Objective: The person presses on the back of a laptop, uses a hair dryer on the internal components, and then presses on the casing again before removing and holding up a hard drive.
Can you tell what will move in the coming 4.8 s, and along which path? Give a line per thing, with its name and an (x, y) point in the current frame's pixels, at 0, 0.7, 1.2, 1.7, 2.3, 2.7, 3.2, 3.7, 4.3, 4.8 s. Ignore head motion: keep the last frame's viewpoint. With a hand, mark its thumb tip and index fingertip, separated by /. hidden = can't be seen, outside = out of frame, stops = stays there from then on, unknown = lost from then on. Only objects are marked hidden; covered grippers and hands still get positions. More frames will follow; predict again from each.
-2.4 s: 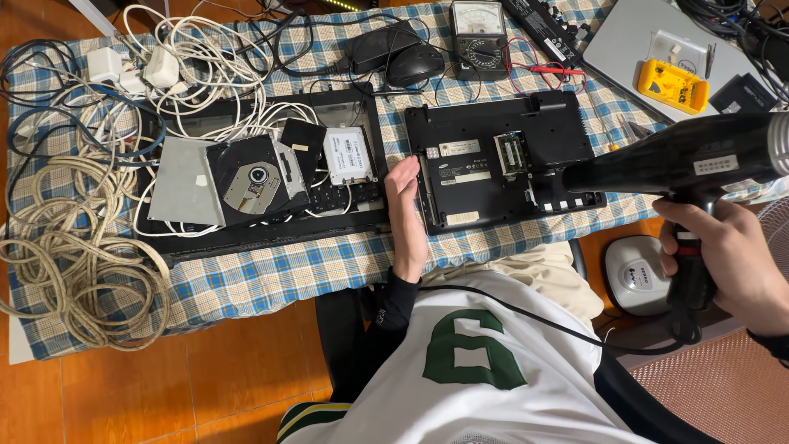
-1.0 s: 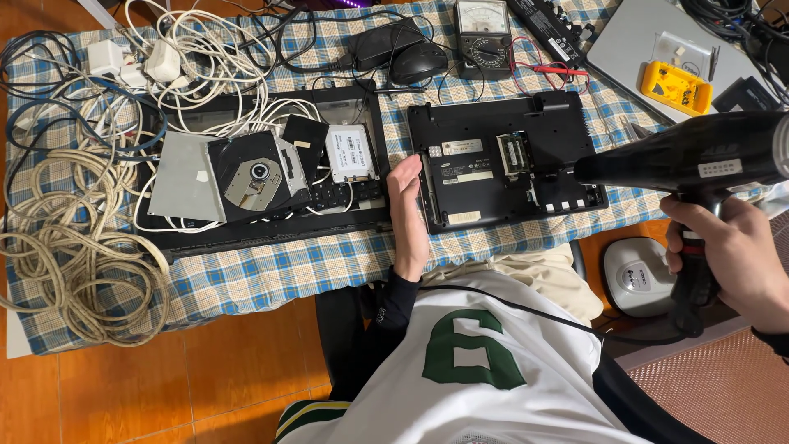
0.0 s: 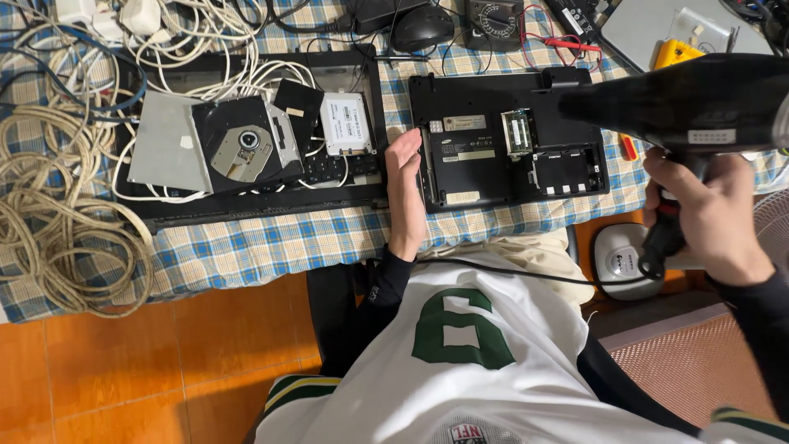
black hair dryer: (697, 105) outside outside outside outside stops
black multimeter probe: (402, 58) (402, 58) hidden hidden (393, 53) (437, 20) outside (486, 43) (478, 55) (499, 47)
left hand: (411, 160)/(412, 131) (427, 160)/(418, 130) (424, 157)/(393, 114) (396, 154)/(371, 119) (398, 151)/(375, 116) (407, 155)/(383, 119) (404, 153)/(400, 126) (410, 154)/(395, 121) (410, 153)/(408, 128) (458, 169)/(446, 134)
right hand: (651, 163)/(647, 169) outside/(498, 1) outside outside/(334, 7) (388, 65)/(389, 49) (449, 26)/(446, 13) outside (482, 53)/(474, 36) (470, 68)/(472, 48) (487, 110)/(490, 83)

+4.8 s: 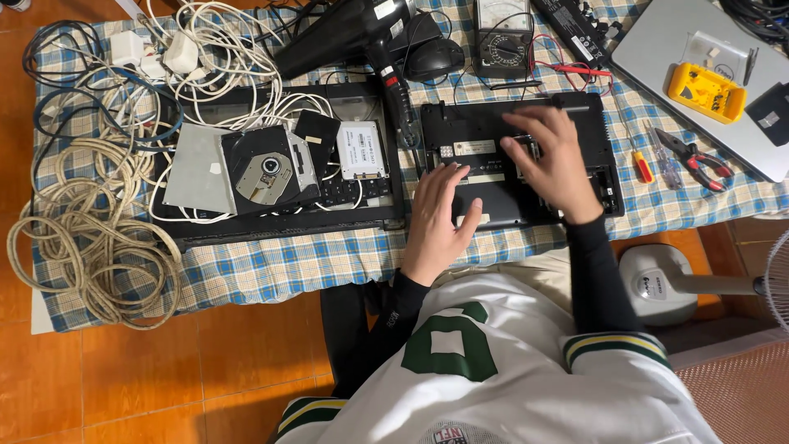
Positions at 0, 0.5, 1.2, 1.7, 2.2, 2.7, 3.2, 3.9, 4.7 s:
left hand: (476, 202)/(465, 169) (486, 207)/(470, 166) (483, 208)/(471, 167) (485, 206)/(472, 167) (470, 190)/(458, 157) (456, 185)/(440, 150) (444, 177)/(423, 148) (447, 181)/(428, 150) (442, 181)/(417, 149)
right hand: (504, 144)/(507, 120) (505, 162)/(506, 143) (508, 160)/(508, 142) (505, 162)/(503, 144) (506, 163)/(505, 143) (480, 159)/(490, 123) (450, 175)/(459, 135) (448, 180)/(456, 137) (446, 185)/(457, 147)

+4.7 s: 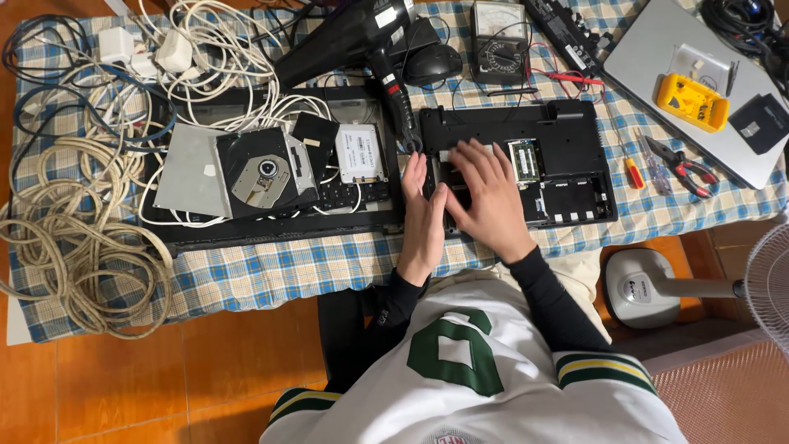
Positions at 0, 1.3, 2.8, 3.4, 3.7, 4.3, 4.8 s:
left hand: (440, 186)/(414, 153) (437, 185)/(415, 154) (437, 188)/(417, 155) (439, 186)/(420, 154) (435, 186)/(416, 154) (439, 183)/(420, 151) (481, 206)/(439, 158)
right hand: (444, 189)/(455, 152) (451, 205)/(447, 188) (446, 219)/(448, 191) (458, 179)/(451, 161) (443, 154)/(442, 121) (440, 142)/(440, 105) (435, 145)/(435, 97)

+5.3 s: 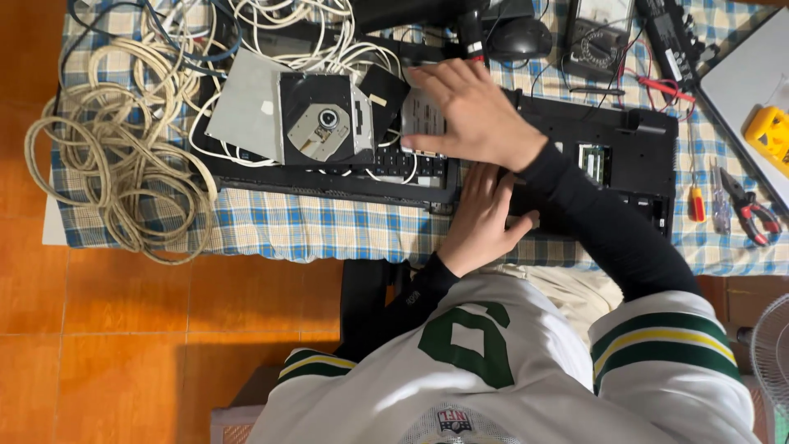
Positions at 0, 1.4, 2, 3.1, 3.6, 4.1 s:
white-labelled hard drive: (422, 120) (497, 183) (479, 220) (457, 178) (449, 167) (471, 172)
black drive caddy: hidden (442, 129) (442, 129) (561, 120) (532, 154) (528, 153)
left hand: (534, 217)/(514, 163) (482, 187)/(502, 147) (456, 249)/(480, 146) (450, 210)/(442, 127) (427, 178)/(443, 127) (469, 178)/(468, 132)
right hand: (406, 149)/(415, 70) (504, 238)/(502, 124) (466, 114)/(463, 101) (542, 159)/(555, 156) (510, 202)/(512, 179) (471, 234)/(482, 159)

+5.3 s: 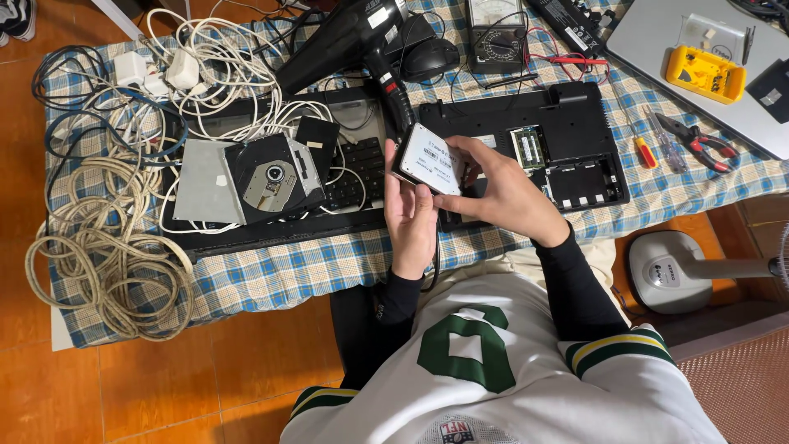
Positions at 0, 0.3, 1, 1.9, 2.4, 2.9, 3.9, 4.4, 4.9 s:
white-labelled hard drive: (433, 162) (438, 169) (443, 186) (451, 189) (456, 193) (445, 192) (429, 188) (431, 188) (435, 202)
black drive caddy: (407, 171) (408, 177) (413, 183) (422, 185) (426, 186) (414, 182) hidden hidden hidden
left hand: (422, 188)/(390, 144) (430, 199)/(393, 146) (451, 220)/(427, 159) (460, 216)/(435, 155) (464, 223)/(440, 155) (448, 213)/(431, 155) (412, 193)/(410, 143) (414, 207)/(403, 149) (405, 217)/(426, 152)
right hand: (439, 206)/(449, 139) (448, 217)/(447, 146) (461, 234)/(448, 163) (472, 237)/(462, 168) (475, 246)/(463, 172) (464, 246)/(458, 173) (470, 222)/(453, 188) (468, 231)/(447, 183) (457, 249)/(440, 154)

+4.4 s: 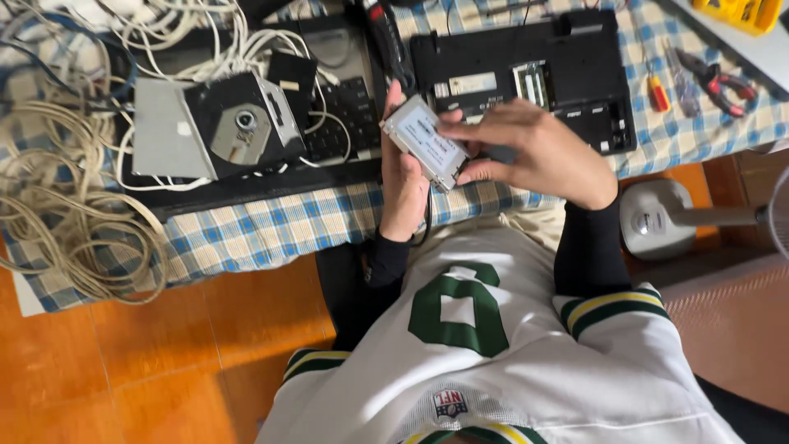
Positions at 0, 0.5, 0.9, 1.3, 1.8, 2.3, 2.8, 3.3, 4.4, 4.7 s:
white-labelled hard drive: (425, 141) (430, 156) (442, 166) (449, 167) (451, 170) (447, 177) (446, 174) (468, 169) (479, 167) (474, 162)
left hand: (406, 162)/(394, 93) (395, 174)/(419, 97) (405, 169)/(425, 108) (430, 177)/(440, 108) (451, 172)/(439, 109) (453, 178)/(442, 113) (458, 171)/(432, 113) (463, 184)/(443, 112) (484, 229)/(463, 130) (482, 210)/(461, 115)
right hand: (465, 189)/(444, 134) (453, 210)/(437, 98) (449, 214)/(438, 109) (452, 220)/(450, 117) (451, 216)/(455, 122) (454, 219)/(452, 127) (452, 219)/(444, 123) (462, 217)/(462, 114) (486, 222)/(479, 107) (492, 215)/(474, 113)

